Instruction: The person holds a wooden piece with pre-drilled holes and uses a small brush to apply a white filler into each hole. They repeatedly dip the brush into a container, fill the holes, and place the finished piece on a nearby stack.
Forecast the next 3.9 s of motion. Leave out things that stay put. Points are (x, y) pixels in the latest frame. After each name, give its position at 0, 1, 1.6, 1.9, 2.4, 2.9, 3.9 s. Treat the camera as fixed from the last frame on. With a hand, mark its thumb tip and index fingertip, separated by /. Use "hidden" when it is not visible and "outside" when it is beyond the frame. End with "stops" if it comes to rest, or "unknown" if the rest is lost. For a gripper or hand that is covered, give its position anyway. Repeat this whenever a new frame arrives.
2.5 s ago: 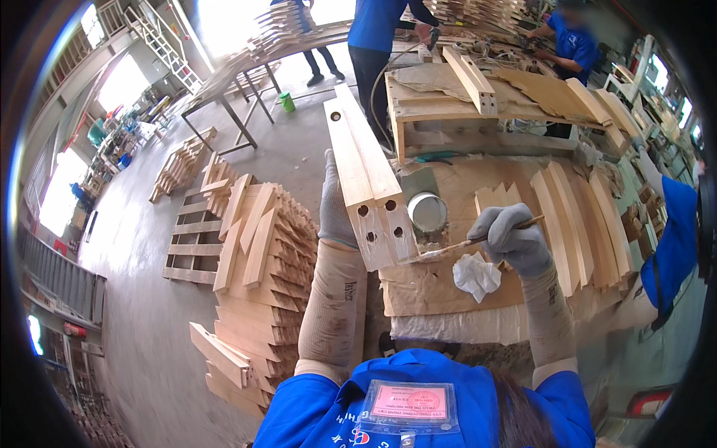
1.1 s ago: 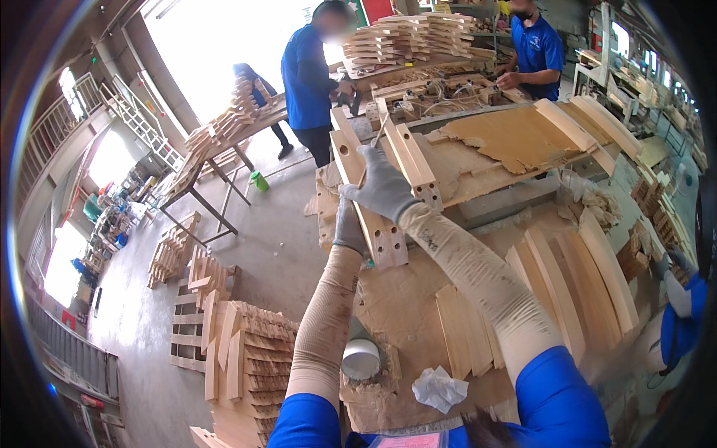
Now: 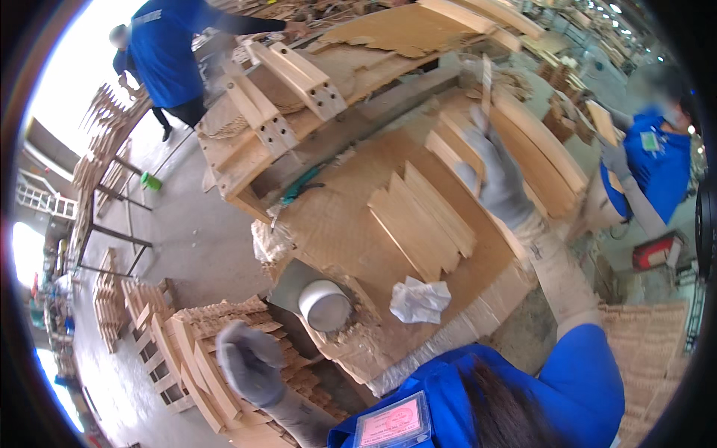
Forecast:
small thin brush: (486, 95) (529, 179) (530, 200) (531, 203) (531, 199) (492, 210) (485, 263)
short wooden piece with side hole: (401, 233) (401, 233) (407, 237) (413, 232) (427, 232) (432, 231) (455, 275)
long curved wooden piece: hidden (486, 162) (493, 170) (496, 170) (496, 171) (446, 194) (425, 237)
left hand: (222, 347)/(240, 320) (387, 241)/(395, 216) (404, 224)/(389, 235) (404, 221)/(385, 233) (400, 218)/(394, 218) (378, 216)/(377, 203) (430, 249)/(427, 249)
right hand: (458, 168)/(466, 133) (514, 213)/(521, 188) (513, 228)/(523, 203) (514, 228)/(524, 203) (515, 229)/(523, 202) (478, 248)/(484, 219) (474, 287)/(477, 269)

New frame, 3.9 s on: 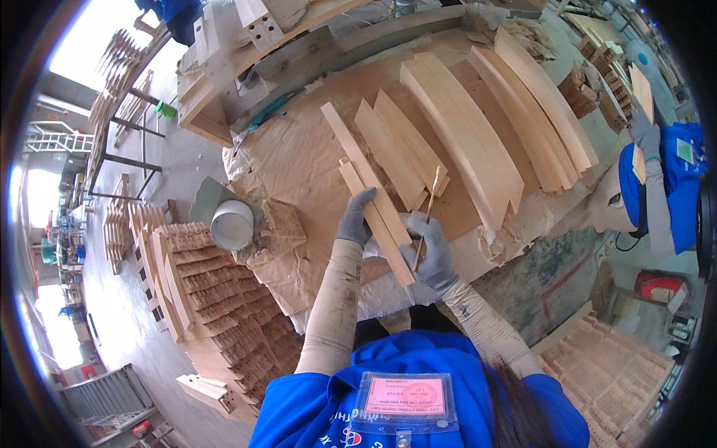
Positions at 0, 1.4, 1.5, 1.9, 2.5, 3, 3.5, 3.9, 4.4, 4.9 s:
small thin brush: (427, 218) (434, 227) (434, 230) (414, 239) (423, 244) (416, 240) (414, 241) (412, 240) (447, 206) (259, 244)
short wooden piece with side hole: (375, 222) (291, 212) (311, 214) (359, 218) (365, 220) (364, 225) (363, 222) (362, 221) (345, 228) (147, 324)
long curved wooden piece: (365, 175) (374, 180) (375, 180) (367, 194) (371, 198) (370, 198) (369, 196) (370, 197) (362, 193) (146, 277)
left hand: (371, 189)/(374, 190) (278, 210)/(287, 196) (282, 205)/(312, 193) (346, 201)/(382, 193) (354, 204)/(390, 194) (353, 207)/(389, 196) (341, 205)/(387, 196) (340, 202)/(386, 196) (324, 210)/(365, 198) (145, 339)/(166, 286)
right hand: (407, 243)/(414, 222) (412, 230)/(422, 214) (410, 236)/(420, 221) (396, 256)/(403, 247) (409, 247)/(410, 242) (400, 269)/(404, 240) (399, 272)/(404, 242) (395, 270)/(403, 239) (464, 256)/(450, 220) (253, 245)/(260, 243)

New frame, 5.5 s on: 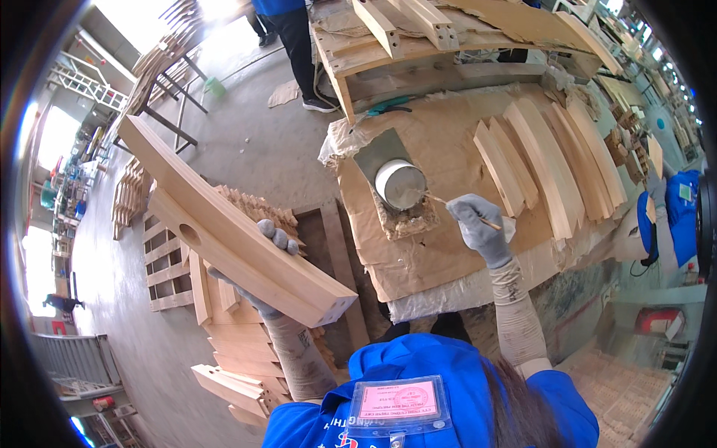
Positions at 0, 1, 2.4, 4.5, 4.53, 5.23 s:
small thin brush: (459, 211) (440, 231) (448, 192) (502, 232) (500, 225) (500, 246)
short wooden piece with side hole: (233, 260) (238, 234) (308, 194) (347, 205) (347, 205) (339, 208)
long curved wooden piece: (230, 218) (242, 199) (318, 178) (365, 175) (365, 175) (358, 176)
left hand: (206, 275)/(254, 227) (208, 252)/(254, 196) (268, 182)/(305, 162) (288, 180)/(341, 141) (289, 179)/(343, 141) (283, 180)/(334, 145)
right hand: (456, 205)/(451, 209) (452, 221)/(436, 224) (464, 190)/(459, 185) (528, 218)/(536, 212) (528, 214)/(536, 208) (526, 228)/(528, 221)

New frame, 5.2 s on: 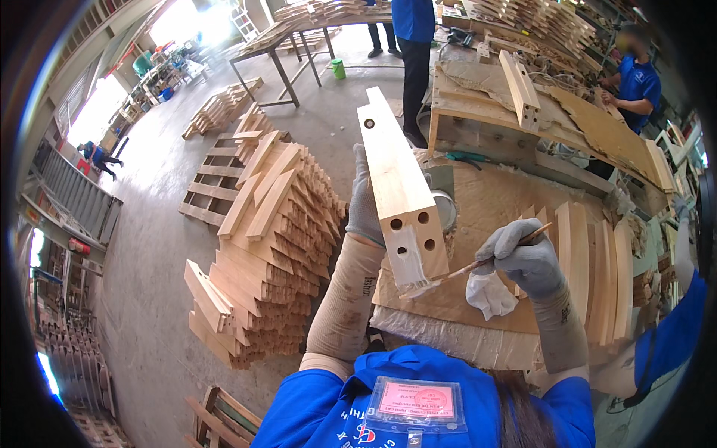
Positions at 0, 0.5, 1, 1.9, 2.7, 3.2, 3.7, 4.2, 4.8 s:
small thin brush: (477, 263) (483, 215) (490, 207) (497, 217) (483, 223) (480, 247) (481, 241) (477, 238) (476, 219)
short wooden piece with side hole: (384, 188) (384, 186) (381, 185) (375, 187) (368, 189) (361, 189) (359, 190) (356, 190) (350, 187)
long curved wooden piece: (408, 175) (406, 173) (404, 170) (397, 171) (391, 173) (384, 173) (381, 174) (379, 175) (375, 172)
left hand: (359, 150)/(403, 146) (359, 150)/(403, 144) (358, 147)/(404, 141) (349, 152)/(394, 146) (343, 152)/(392, 149) (340, 153)/(384, 149) (336, 155)/(379, 151) (336, 158)/(378, 157) (330, 157)/(370, 153)
right hand: (504, 261)/(506, 254) (517, 201)/(503, 198) (522, 196)/(513, 192) (527, 221)/(531, 218) (518, 228)/(522, 232) (504, 257)/(513, 253) (515, 244)/(522, 249) (502, 245)/(509, 250) (508, 220)/(515, 238)

